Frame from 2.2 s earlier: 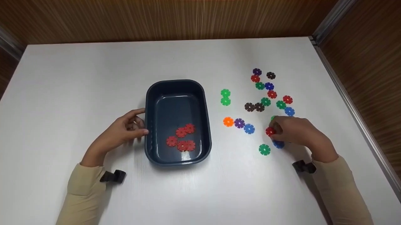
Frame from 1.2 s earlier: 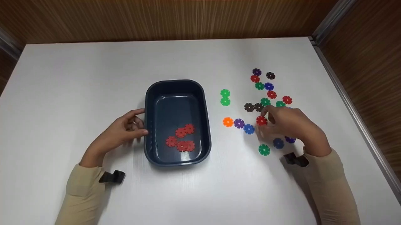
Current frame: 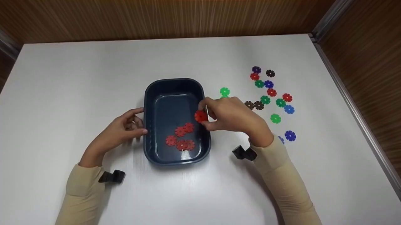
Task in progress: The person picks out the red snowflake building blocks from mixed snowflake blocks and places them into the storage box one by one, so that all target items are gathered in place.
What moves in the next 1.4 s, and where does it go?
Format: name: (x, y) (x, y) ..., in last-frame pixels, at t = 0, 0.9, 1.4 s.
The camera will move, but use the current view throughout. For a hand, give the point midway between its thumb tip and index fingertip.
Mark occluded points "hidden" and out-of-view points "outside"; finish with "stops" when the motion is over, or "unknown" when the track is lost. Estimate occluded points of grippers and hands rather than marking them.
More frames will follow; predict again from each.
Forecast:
red snowflake block: (200, 116) (181, 142) (181, 142)
right hand: (206, 116) (199, 115) (229, 95)

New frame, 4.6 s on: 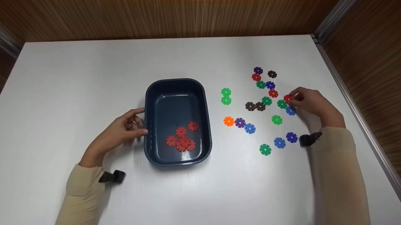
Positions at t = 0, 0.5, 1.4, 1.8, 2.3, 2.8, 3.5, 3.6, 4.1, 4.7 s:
red snowflake block: (288, 99) (287, 103) (279, 130) (279, 130) (279, 130) (279, 130) (277, 128) (277, 127) (276, 127) (260, 113)
dark green snowflake block: (282, 104) (279, 107) (270, 111) (270, 111) (270, 111) (270, 111) (270, 111) (270, 111) (270, 111) hidden
light blue snowflake block: (291, 111) (291, 114) (298, 133) stops
right hand: (290, 99) (292, 101) (291, 102) (287, 110) (282, 128) (282, 130) (281, 128) (281, 128) (281, 128) (263, 115)

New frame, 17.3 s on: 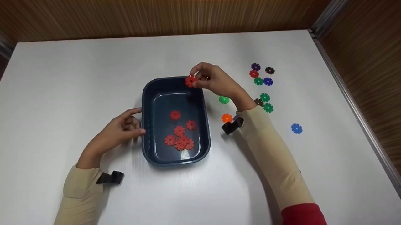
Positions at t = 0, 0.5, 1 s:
red snowflake block: (191, 81) (181, 94) (178, 111)
right hand: (196, 78) (187, 88) (194, 81)

